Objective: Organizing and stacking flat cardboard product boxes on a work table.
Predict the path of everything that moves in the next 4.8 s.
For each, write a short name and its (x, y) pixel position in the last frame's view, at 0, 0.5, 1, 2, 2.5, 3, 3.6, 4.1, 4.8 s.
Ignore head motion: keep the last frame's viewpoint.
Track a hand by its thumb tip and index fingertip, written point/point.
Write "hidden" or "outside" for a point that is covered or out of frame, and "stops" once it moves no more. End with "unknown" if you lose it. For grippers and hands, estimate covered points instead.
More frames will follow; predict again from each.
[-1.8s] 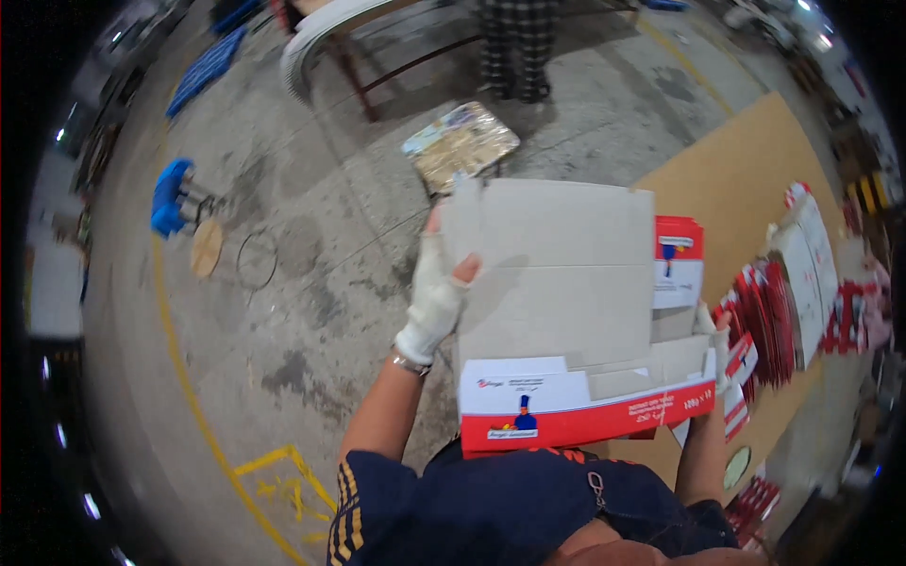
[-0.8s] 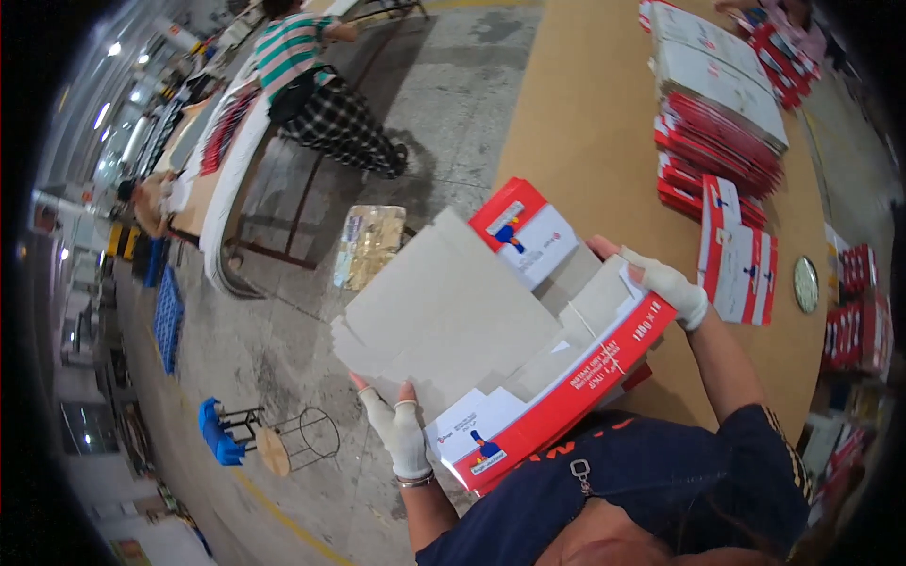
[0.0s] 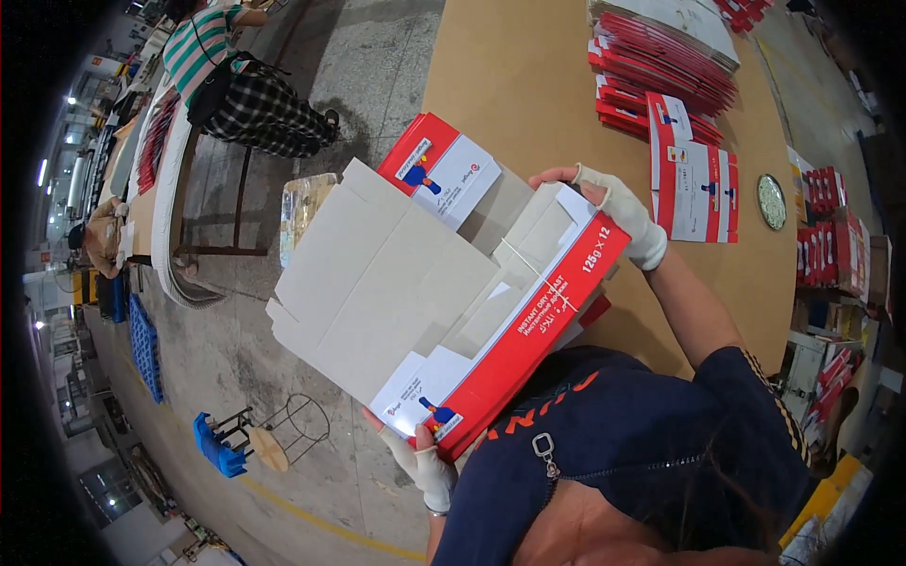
banded bundle of flat cartons, grey side up: (446, 304) (469, 421) (505, 345) (488, 340) (462, 313) (455, 309) (471, 303) stops
bunch of red and white flat cartons: (694, 181) (694, 181) (694, 181) (694, 181) (694, 181) (694, 181) (694, 181) (679, 193) (642, 223)
left hand: (422, 424)/(369, 406) (383, 439)/(365, 402) (427, 410)/(422, 383) (421, 386)/(423, 358) (423, 376)/(423, 351) (432, 380)/(426, 360) (440, 406)/(447, 394) (641, 252)/(620, 227) (602, 237)/(590, 224)
right hand: (585, 184)/(544, 182) (593, 172)/(551, 173) (574, 221)/(551, 226) (555, 191)/(534, 197) (536, 203)/(524, 216) (533, 210)/(520, 232) (618, 182)/(620, 171) (693, 179)/(709, 161) (669, 80)/(667, 50)

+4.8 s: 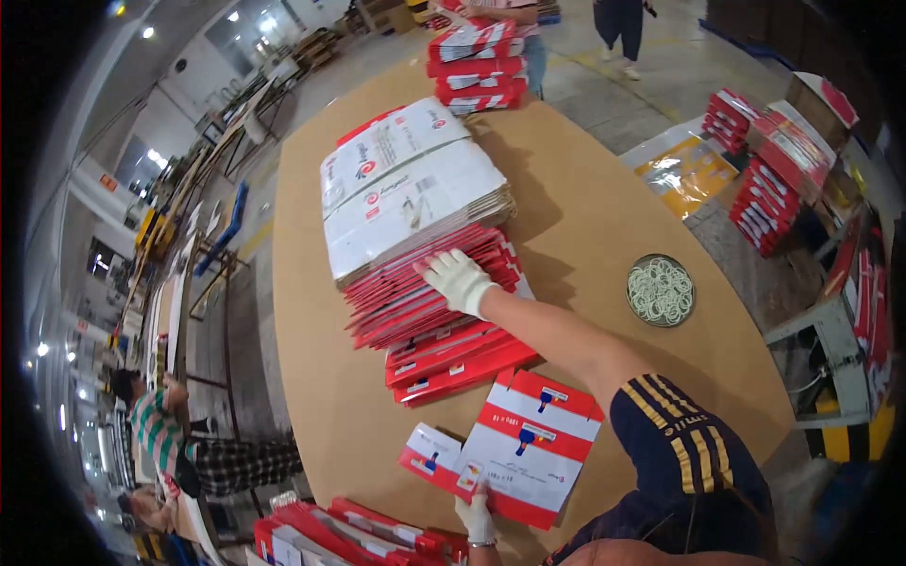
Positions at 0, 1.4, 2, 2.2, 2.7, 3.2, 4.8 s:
bunch of red and white flat cartons: (517, 450) (561, 457) (573, 491) (575, 499) (587, 493) (575, 471) (563, 495)
left hand: (484, 485)/(471, 475) (521, 487)/(495, 488) (530, 495)/(510, 488) (533, 503)/(512, 491) (579, 528)/(571, 495) (551, 496)/(526, 479) (515, 478)/(530, 461)
right hand: (449, 293)/(423, 263) (555, 529)/(548, 507) (535, 483)/(536, 441) (538, 482)/(543, 430) (595, 514)/(577, 482) (567, 486)/(553, 454) outside/(523, 553)

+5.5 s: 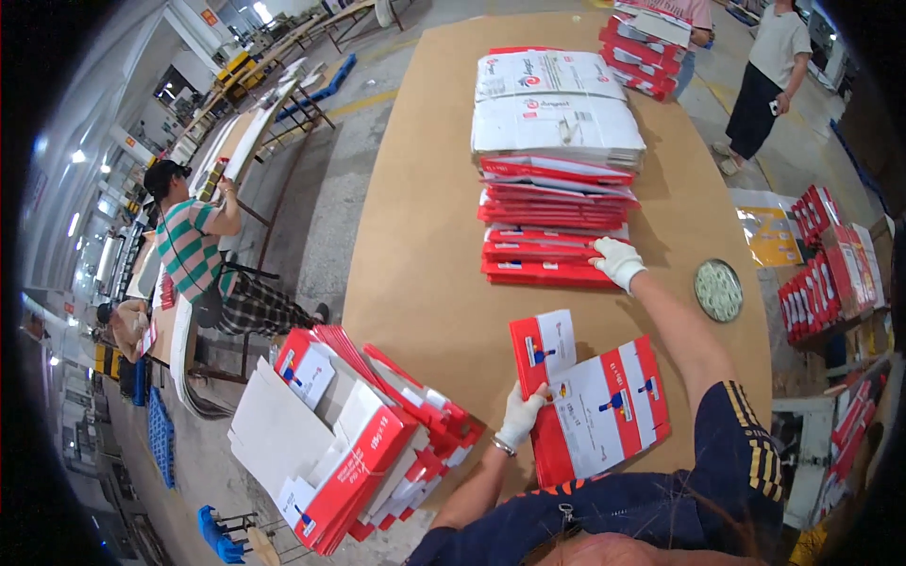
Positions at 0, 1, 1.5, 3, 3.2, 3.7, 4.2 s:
bunch of red and white flat cartons: (595, 403) (591, 370) (570, 387) (595, 417) (591, 430) (583, 446) (608, 461)
left hand: (545, 387)/(542, 377) (528, 376)/(522, 375) (509, 380)/(493, 370) (560, 442)/(551, 405) (566, 466)/(561, 421) (548, 424)/(559, 402) (566, 479)/(552, 422)
right hand: (590, 261)/(593, 244) (566, 411)/(563, 400) (702, 289)/(703, 284) (619, 441)/(620, 402) (592, 446)/(601, 415) (597, 503)/(588, 427) (557, 480)/(561, 454)

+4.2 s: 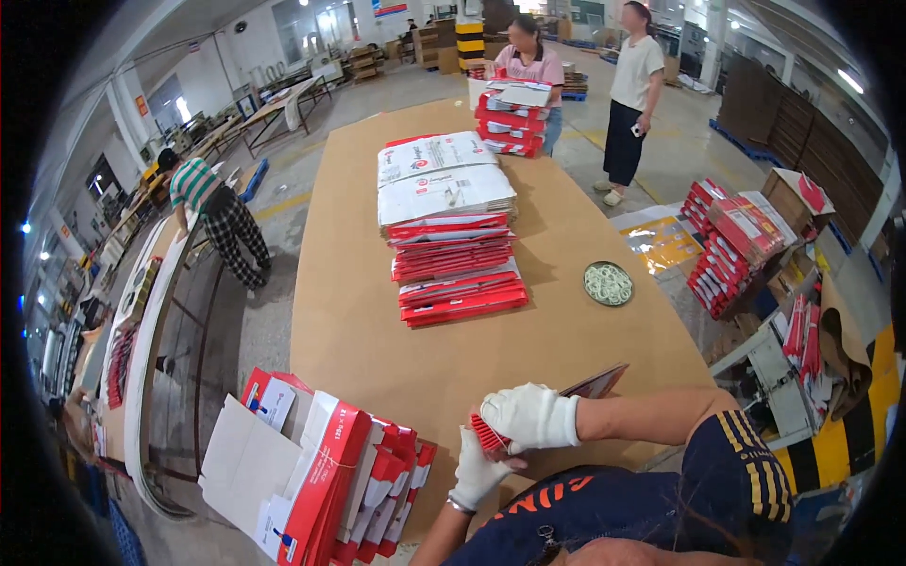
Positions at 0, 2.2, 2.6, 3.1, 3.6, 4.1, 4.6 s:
bunch of red and white flat cartons: (545, 417) (535, 362) (549, 392) (551, 394) (551, 393) (549, 393) (551, 405)
left hand: (517, 452)/(486, 409) (468, 386)/(455, 381) (482, 418)/(460, 424) (520, 433)/(510, 410) (491, 417)/(475, 396) unknown
right hand: (504, 441)/(496, 414) (520, 435)/(504, 384) (536, 456)/(516, 436) (529, 467)/(514, 456) (552, 459)/(527, 450) (543, 466)/(538, 458) (584, 425)/(608, 405)

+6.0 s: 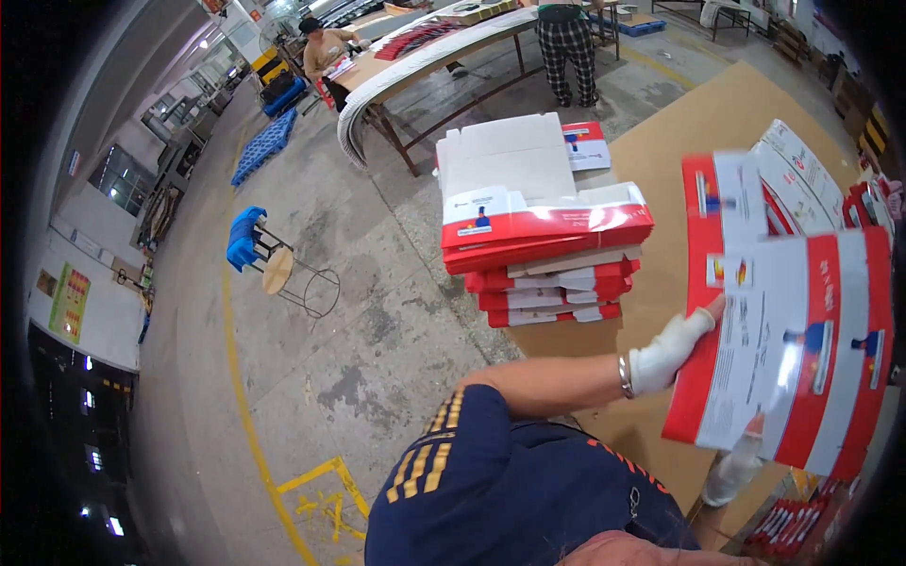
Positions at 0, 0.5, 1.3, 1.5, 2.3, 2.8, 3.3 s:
bunch of red and white flat cartons: (772, 333) (541, 186) (529, 212) (529, 208) (553, 196) stops
small pile of red and white flat cartons: (732, 277) (732, 277) (732, 277) (732, 277) (732, 277) (722, 270) (715, 287)
left hand: (720, 300)/(732, 312) (478, 178)/(487, 183) (475, 210)/(478, 210) (474, 217)/(476, 207) (473, 210)/(426, 173) (712, 287)/(709, 298) (712, 266)/(701, 258)
right hand: (754, 424)/(756, 409) (682, 251)/(659, 227) (635, 259)/(622, 255) (631, 259)/(618, 255) (744, 287)/(765, 258) (729, 289)/(737, 267) (754, 260)/(768, 214)

